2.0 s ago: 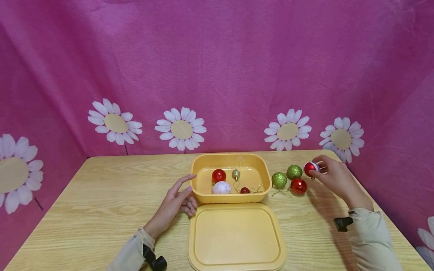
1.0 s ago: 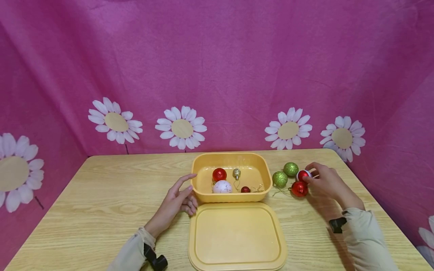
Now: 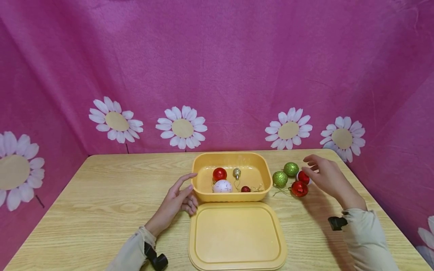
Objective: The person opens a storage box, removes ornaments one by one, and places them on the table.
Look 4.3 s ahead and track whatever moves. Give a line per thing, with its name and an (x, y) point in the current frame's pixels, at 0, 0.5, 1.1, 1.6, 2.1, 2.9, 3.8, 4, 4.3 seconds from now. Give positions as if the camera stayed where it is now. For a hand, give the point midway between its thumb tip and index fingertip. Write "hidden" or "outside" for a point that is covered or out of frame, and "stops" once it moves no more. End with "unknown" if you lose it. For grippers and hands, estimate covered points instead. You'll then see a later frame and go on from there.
small gold ball ornament: hidden hidden hidden hidden hidden hidden (253, 172) (257, 170) (265, 168)
right hand: (301, 163) (294, 162) (275, 162) (255, 164) (242, 182) (241, 184) (248, 165) (253, 163) (258, 159)

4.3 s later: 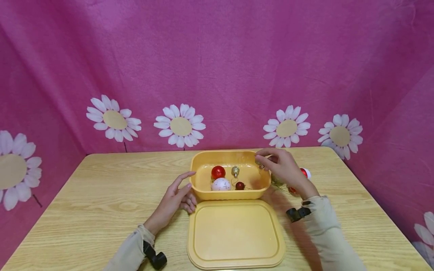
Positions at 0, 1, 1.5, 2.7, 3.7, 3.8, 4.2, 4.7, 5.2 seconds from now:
small gold ball ornament: (263, 166) (291, 165) (292, 171) (288, 177) stops
right hand: (256, 156) (285, 160) (288, 165) (287, 164) (255, 167) (248, 170) (237, 178) (237, 184) (236, 187)

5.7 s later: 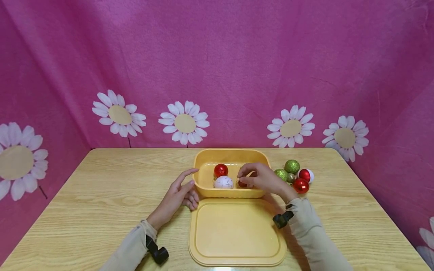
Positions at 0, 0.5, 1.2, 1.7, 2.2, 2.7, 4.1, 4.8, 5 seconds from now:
small dark red ball ornament: (243, 182) (249, 170) (272, 160) (292, 164) (299, 173) (301, 176) hidden hidden (303, 182)
right hand: (241, 178) (248, 169) (271, 157) (289, 160) (296, 170) (296, 172) (282, 167) (259, 162) (253, 161)

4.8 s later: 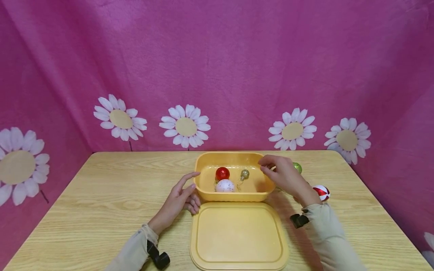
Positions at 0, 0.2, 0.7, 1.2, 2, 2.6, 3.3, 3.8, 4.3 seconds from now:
small gold ball ornament: (245, 174) (245, 174) (245, 174) (242, 178) (238, 185) (241, 180) (245, 170) (250, 169) (269, 166)
right hand: (260, 165) (254, 164) (243, 172) (243, 177) (237, 183) (240, 179) (244, 170) (249, 168) (267, 165)

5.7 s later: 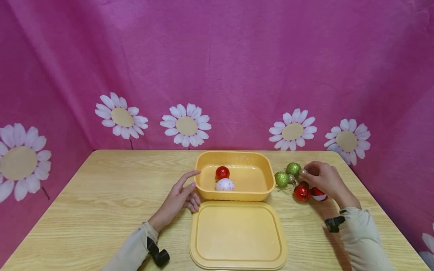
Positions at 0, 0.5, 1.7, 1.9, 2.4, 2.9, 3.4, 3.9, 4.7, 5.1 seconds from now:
large shiny red ball ornament: (222, 173) (222, 173) (222, 173) (222, 173) (222, 173) (222, 173) (222, 173) (229, 173) (229, 171) (233, 165)
right hand: (301, 170) (302, 168) (280, 161) (268, 158) (248, 160) (231, 166) (220, 171) (225, 172) (227, 168) (231, 162)

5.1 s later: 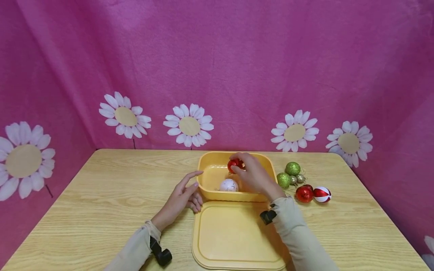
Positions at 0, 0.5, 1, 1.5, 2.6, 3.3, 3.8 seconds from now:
large shiny red ball ornament: (235, 166) (250, 163) (265, 166) (274, 163) (310, 164) (314, 174) (312, 179)
right hand: (233, 162) (248, 159) (262, 161) (272, 158) (309, 158) (311, 168) (312, 170)

